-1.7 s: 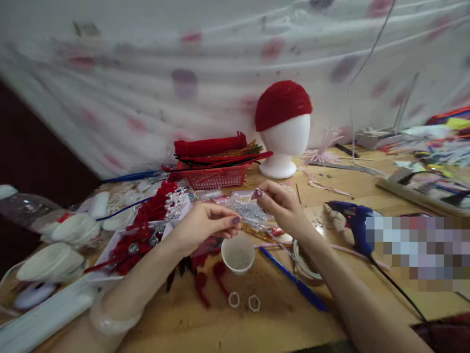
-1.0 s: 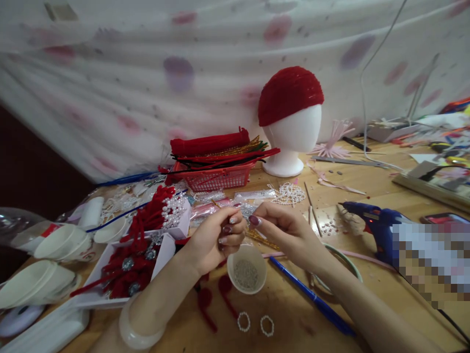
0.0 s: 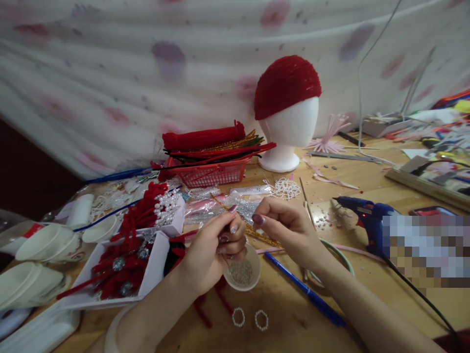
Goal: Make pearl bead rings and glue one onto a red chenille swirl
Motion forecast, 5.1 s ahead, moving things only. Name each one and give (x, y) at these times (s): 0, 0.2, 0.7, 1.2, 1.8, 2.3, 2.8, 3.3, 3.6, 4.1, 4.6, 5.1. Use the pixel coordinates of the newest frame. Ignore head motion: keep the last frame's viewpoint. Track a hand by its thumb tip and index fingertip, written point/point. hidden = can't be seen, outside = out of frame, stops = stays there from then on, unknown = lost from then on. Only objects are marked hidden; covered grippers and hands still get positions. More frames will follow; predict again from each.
thin clear thread with pearl beads: (247, 219) (245, 221) (245, 224) (241, 223) (241, 226) (240, 222) (239, 227) (239, 228) (240, 230) (241, 228) (240, 228) (236, 226)
left hand: (238, 209)/(232, 233) (238, 209)/(227, 235) (240, 211)/(225, 239) (243, 209)/(226, 238) (243, 210)/(224, 245) (233, 205)/(214, 237) (241, 216)/(211, 242) (243, 214)/(212, 243) (245, 215)/(214, 245) (242, 212)/(217, 243) stops
right hand: (252, 216)/(264, 232) (251, 223)/(262, 238) (247, 224)/(260, 240) (245, 224)/(251, 238) (247, 229)/(248, 233) (245, 223)/(251, 238) (243, 231)/(252, 242) (243, 227)/(253, 241) (244, 230)/(256, 246) (244, 230)/(255, 245) (242, 229)/(255, 242) (240, 226)/(248, 241)

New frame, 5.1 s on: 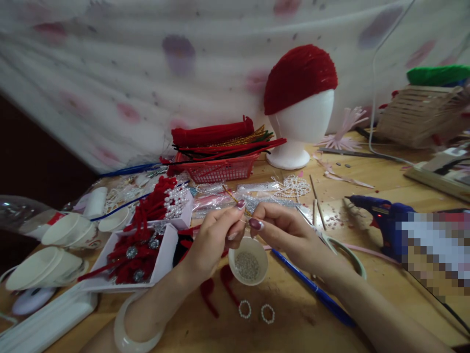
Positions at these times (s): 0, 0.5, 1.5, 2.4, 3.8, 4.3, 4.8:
left hand: (246, 206)/(229, 236) (244, 209)/(221, 234) (245, 209)/(222, 232) (245, 210)/(221, 234) (254, 209)/(227, 233) (244, 205)/(220, 230) (245, 208)/(245, 207)
right hand: (251, 221)/(258, 236) (247, 230)/(252, 240) (255, 223)/(257, 237) (252, 224)/(261, 239) (263, 201)/(258, 240) (255, 221)/(265, 245) (258, 214)/(264, 239)

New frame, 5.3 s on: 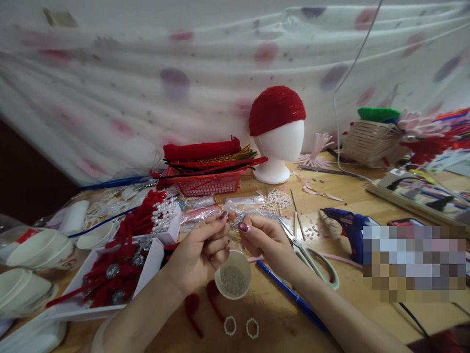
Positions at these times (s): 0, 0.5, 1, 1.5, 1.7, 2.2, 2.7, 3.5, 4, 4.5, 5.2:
thin clear thread with pearl beads: (234, 223) (233, 223) (233, 223) (234, 222) (233, 225) (232, 228) (233, 226) (230, 225) (231, 227) (223, 230) (222, 236)
left hand: (230, 218)/(229, 218) (230, 221)/(231, 217) (229, 219)/(230, 217) (232, 221)/(234, 216) (233, 224)/(234, 216) (224, 216)/(232, 212) (221, 212)/(229, 211) (230, 211)/(241, 211) (233, 216)/(235, 209) (212, 216)/(218, 206) (220, 230)/(221, 199)
right hand: (240, 223)/(246, 247) (240, 224)/(246, 247) (240, 223)/(246, 245) (239, 221)/(247, 243) (246, 215)/(239, 239) (240, 232)/(243, 249) (238, 227)/(243, 249) (235, 224)/(239, 241) (242, 218)/(236, 239) (232, 231)/(237, 247) (227, 236)/(234, 250)

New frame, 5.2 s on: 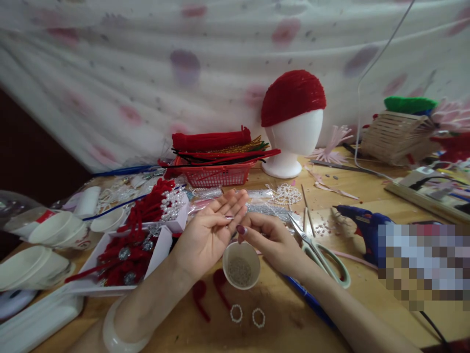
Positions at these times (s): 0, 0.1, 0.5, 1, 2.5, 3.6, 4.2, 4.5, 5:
thin clear thread with pearl beads: (233, 227) (233, 227) (230, 228) (228, 226) (226, 228) (223, 221) (227, 224) stops
left hand: (230, 222)/(232, 190) (230, 223)/(232, 190) (228, 221)/(231, 188) (226, 210)/(231, 186) (224, 208)/(237, 184) (214, 201)/(231, 186) stops
right hand: (239, 227)/(244, 242) (239, 225)/(243, 240) (239, 230)/(245, 245) (239, 230)/(249, 249) (235, 234)/(247, 248) (247, 226)/(248, 239) (242, 234)/(252, 254) (239, 234)/(247, 255) (239, 233)/(248, 252)

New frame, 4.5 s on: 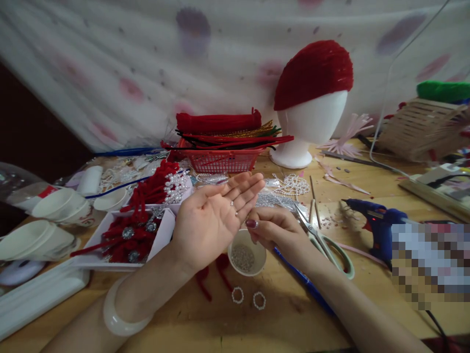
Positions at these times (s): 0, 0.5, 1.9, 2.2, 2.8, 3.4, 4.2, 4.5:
left hand: (227, 185)/(247, 173) (225, 182)/(245, 174) (222, 182)/(240, 170) (223, 184)/(239, 170) (240, 196)/(250, 173) (247, 205)/(253, 177) (241, 191)/(251, 175) (237, 187)/(251, 176)
right hand: (248, 221)/(255, 242) (248, 220)/(257, 240) (244, 219)/(247, 236) (247, 218)/(248, 235) (248, 217)/(252, 237) (249, 217)/(256, 238) (247, 216)/(253, 235) (249, 217)/(258, 239)

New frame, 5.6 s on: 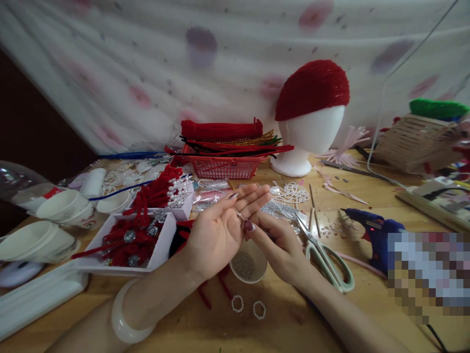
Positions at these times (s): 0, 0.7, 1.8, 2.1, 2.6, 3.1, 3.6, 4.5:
thin clear thread with pearl beads: (241, 218) (241, 219) (251, 215) (253, 219) (256, 215) (245, 215) (242, 215) (243, 211)
left hand: (238, 195)/(254, 183) (238, 196)/(256, 188) (254, 208)/(268, 193) (251, 217)/(252, 219) (245, 221)/(247, 228) (235, 216)/(239, 230) (234, 217)/(237, 229) (233, 210)/(236, 224)
right hand: (248, 224)/(253, 243) (250, 226)/(255, 244) (254, 218)/(259, 238) (262, 204)/(257, 229) (295, 195)/(261, 213) (264, 209)/(253, 206) (269, 224)/(249, 208) (264, 214)/(263, 216)

